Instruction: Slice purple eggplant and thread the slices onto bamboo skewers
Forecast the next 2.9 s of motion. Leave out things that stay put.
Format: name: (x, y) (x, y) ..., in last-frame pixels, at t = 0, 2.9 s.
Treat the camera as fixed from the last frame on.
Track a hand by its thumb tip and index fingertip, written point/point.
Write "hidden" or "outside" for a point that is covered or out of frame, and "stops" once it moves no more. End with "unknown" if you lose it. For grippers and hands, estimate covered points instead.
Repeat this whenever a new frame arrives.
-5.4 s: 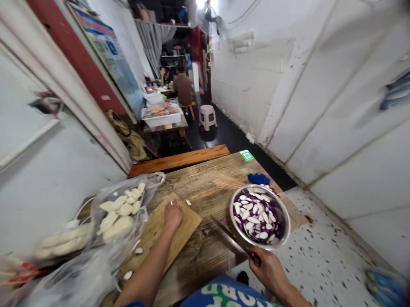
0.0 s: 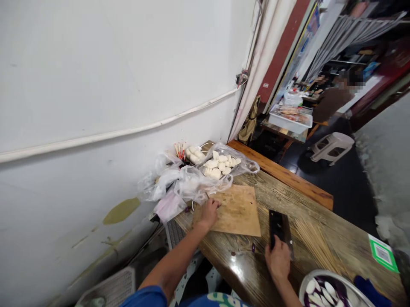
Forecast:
dark-bladed cleaver: (280, 232) (258, 227)
left hand: (216, 212)/(220, 208) (177, 234)/(178, 231)
right hand: (269, 244)/(275, 236) (184, 200)/(185, 197)

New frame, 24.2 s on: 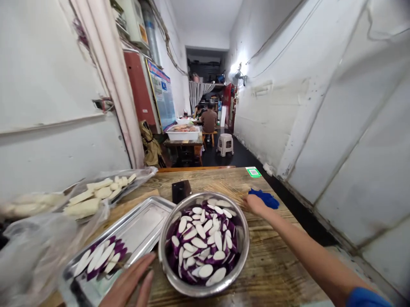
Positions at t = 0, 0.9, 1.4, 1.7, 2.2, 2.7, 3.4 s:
bamboo skewer: hidden hidden hidden (273, 237) (224, 259) stops
eggplant slice: hidden (221, 245) (211, 224) (208, 223) (208, 223) (209, 224) (211, 225)
right hand: (243, 198)/(245, 198) (257, 233)/(256, 227) (257, 244)/(260, 243) (285, 270)/(279, 257) (245, 300)/(233, 272) (241, 297)/(232, 270) (245, 298)/(232, 270)

